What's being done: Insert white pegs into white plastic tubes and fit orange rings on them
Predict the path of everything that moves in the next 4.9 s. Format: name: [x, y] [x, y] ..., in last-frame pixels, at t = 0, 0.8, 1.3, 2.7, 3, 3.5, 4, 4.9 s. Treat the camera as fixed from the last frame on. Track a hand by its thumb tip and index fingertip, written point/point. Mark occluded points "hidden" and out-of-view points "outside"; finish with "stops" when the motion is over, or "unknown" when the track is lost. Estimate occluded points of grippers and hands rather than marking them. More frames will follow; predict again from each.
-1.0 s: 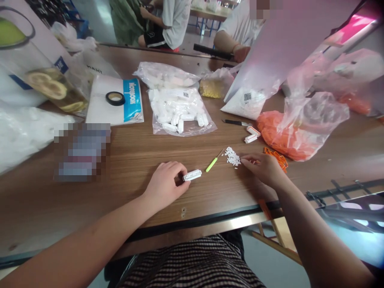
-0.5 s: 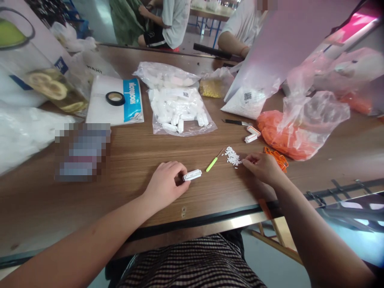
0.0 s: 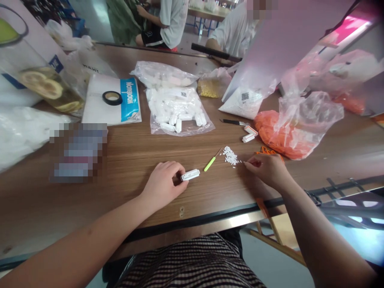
right hand: [247, 163]/[250, 167] [245, 164]/[247, 167] [198, 172]/[200, 176] [245, 161]/[242, 161] [243, 162]/[242, 163] [206, 173]/[205, 175] [198, 171]/[197, 174] [239, 160]/[237, 161]

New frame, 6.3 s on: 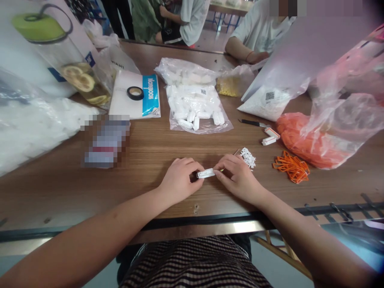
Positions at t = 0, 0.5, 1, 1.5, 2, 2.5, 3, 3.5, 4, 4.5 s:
right hand: [216, 170]/[216, 174] [221, 178]/[214, 174] [233, 170]/[231, 172] [256, 171]/[256, 177] [256, 173]/[253, 173] [242, 173]/[241, 176] [217, 172]/[217, 175] [218, 180]/[210, 178] [250, 148]/[248, 149] [255, 153]/[255, 156]

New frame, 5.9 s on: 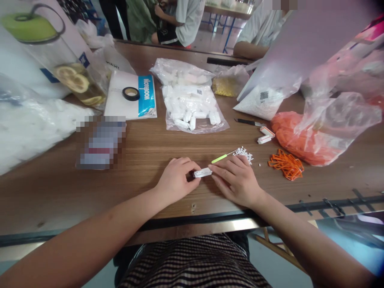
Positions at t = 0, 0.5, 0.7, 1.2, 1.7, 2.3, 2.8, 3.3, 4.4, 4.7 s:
green-handled pick tool: [222, 157] [222, 157] [223, 158] [243, 133] [238, 153] [232, 166] [230, 167] [228, 170] stops
right hand: [216, 177]/[209, 169] [221, 170]/[214, 168] [231, 157]/[225, 158] [233, 140]/[231, 141] [226, 152]/[221, 154] [220, 154]/[218, 171] [217, 157]/[216, 173] [215, 160]/[215, 177] stops

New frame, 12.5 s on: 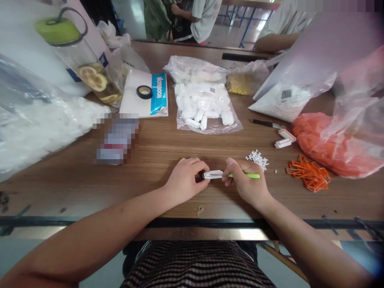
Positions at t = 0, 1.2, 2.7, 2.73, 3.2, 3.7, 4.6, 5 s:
green-handled pick tool: [241, 175] [239, 178] [248, 175] [247, 175] [244, 175] [237, 185] [243, 177] [246, 179]
right hand: [227, 161]/[225, 178] [224, 165]/[225, 181] [235, 158]/[230, 177] [234, 158]/[229, 177] [232, 160]/[228, 178] [223, 171]/[225, 187] [228, 164]/[227, 181] [230, 164]/[228, 182]

